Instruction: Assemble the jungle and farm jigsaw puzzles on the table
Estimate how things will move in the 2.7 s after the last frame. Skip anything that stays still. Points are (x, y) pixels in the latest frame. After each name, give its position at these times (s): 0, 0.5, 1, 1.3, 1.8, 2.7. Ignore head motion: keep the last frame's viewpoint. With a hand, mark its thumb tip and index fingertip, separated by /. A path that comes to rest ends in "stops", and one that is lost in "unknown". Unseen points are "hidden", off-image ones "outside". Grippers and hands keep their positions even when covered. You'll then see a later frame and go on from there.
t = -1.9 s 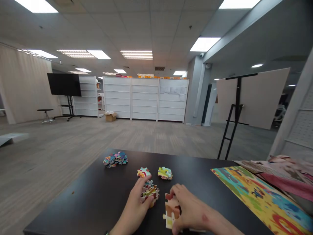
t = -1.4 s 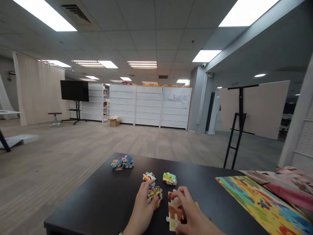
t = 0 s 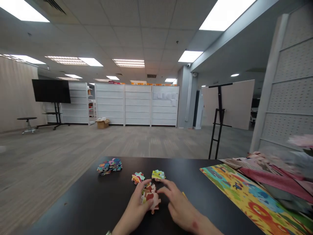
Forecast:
stack of brown and pink farm puzzle pieces: (151, 196) (160, 202) outside outside outside (138, 169)
left hand: (155, 198)/(152, 181) (160, 196)/(157, 183) outside/(165, 232) outside outside (138, 161)/(139, 162)

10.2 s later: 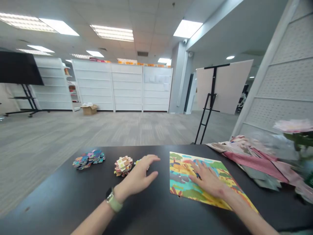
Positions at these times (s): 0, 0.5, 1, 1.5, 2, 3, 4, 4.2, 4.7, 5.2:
assembled jungle animal puzzle: (203, 178) (187, 175) (173, 173) (169, 177) (170, 178) (165, 181) (167, 184) stops
stack of jungle puzzle pieces: hidden hidden hidden hidden hidden hidden (161, 172) (161, 174) (162, 174) (154, 161)
left hand: (155, 171)/(160, 160) (148, 169)/(151, 166) (139, 165)/(141, 165) (136, 162)/(138, 160) (155, 169)/(153, 159) (151, 164)/(151, 157) (157, 171)/(160, 160) (162, 175)/(164, 165) (162, 178)/(166, 168) (153, 163)/(153, 156)
right hand: (188, 175)/(189, 161) (175, 180)/(175, 165) (163, 182)/(163, 165) (161, 183)/(160, 167) (179, 156)/(182, 160) (165, 161)/(164, 162) (163, 163)/(164, 165) (165, 159)/(164, 164) (165, 164)/(163, 166) (164, 177)/(160, 167)

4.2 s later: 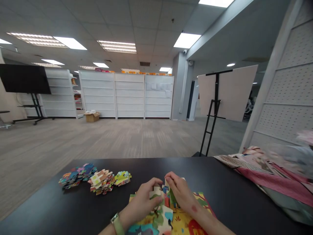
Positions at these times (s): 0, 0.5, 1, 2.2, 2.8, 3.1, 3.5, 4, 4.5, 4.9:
stack of jungle puzzle pieces: (161, 197) (162, 197) (153, 180) (154, 187) (155, 187) (153, 185) (157, 189) (157, 189) (162, 197) (158, 193)
left hand: (162, 200)/(164, 185) (162, 204)/(166, 189) (151, 183)/(151, 173) (155, 187)/(154, 178) (156, 188)/(154, 179) (153, 183)/(152, 173) (156, 190)/(159, 177) (157, 184)/(157, 178) (165, 208)/(166, 185) (152, 197)/(159, 181)
right hand: (166, 177)/(165, 182) (165, 183)/(164, 187) (164, 202)/(160, 188) (173, 193)/(174, 187) (177, 186)/(175, 174) (170, 182)/(169, 173) (165, 191)/(161, 174) (165, 186)/(163, 175) (164, 187)/(160, 174) (193, 191)/(193, 195)

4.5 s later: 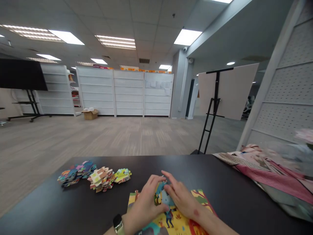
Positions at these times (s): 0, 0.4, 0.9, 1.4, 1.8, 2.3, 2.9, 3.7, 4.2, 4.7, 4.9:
stack of jungle puzzle pieces: (162, 194) (158, 190) (157, 192) (157, 193) (157, 193) (157, 193) (158, 193) (158, 193) (158, 193) (157, 193) (156, 190)
bunch of orange lion puzzle pieces: hidden hidden (214, 218) (212, 217) (203, 218) (222, 213) outside (212, 216) outside (208, 229) (207, 220)
left hand: (166, 205)/(167, 182) (152, 193)/(160, 178) (153, 196)/(161, 182) (154, 196)/(162, 184) (153, 197)/(162, 184) (153, 198)/(163, 185) (153, 199)/(163, 187) (153, 199)/(164, 186) (153, 200)/(164, 186) (153, 199)/(163, 185) (153, 196)/(162, 182)
right hand: (165, 184)/(160, 172) (193, 188)/(193, 192) (210, 193)/(208, 197) (215, 218)/(215, 206) (213, 215)/(207, 211) (224, 201)/(223, 189) outside/(226, 228) (210, 213)/(205, 196) outside/(202, 225) unknown

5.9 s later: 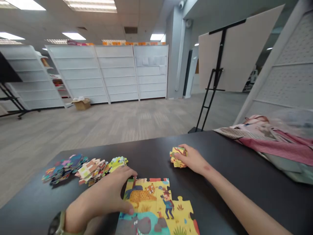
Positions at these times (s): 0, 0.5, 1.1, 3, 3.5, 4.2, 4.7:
assembled jungle animal puzzle: (156, 212) (155, 207) (161, 209) (162, 192) (162, 192) (165, 201) (165, 208)
left hand: (133, 204)/(140, 178) (135, 194)/(137, 182) (140, 192)/(147, 179) unknown
right hand: (174, 154)/(177, 148) (155, 193)/(151, 170) (160, 174)/(157, 174) unknown

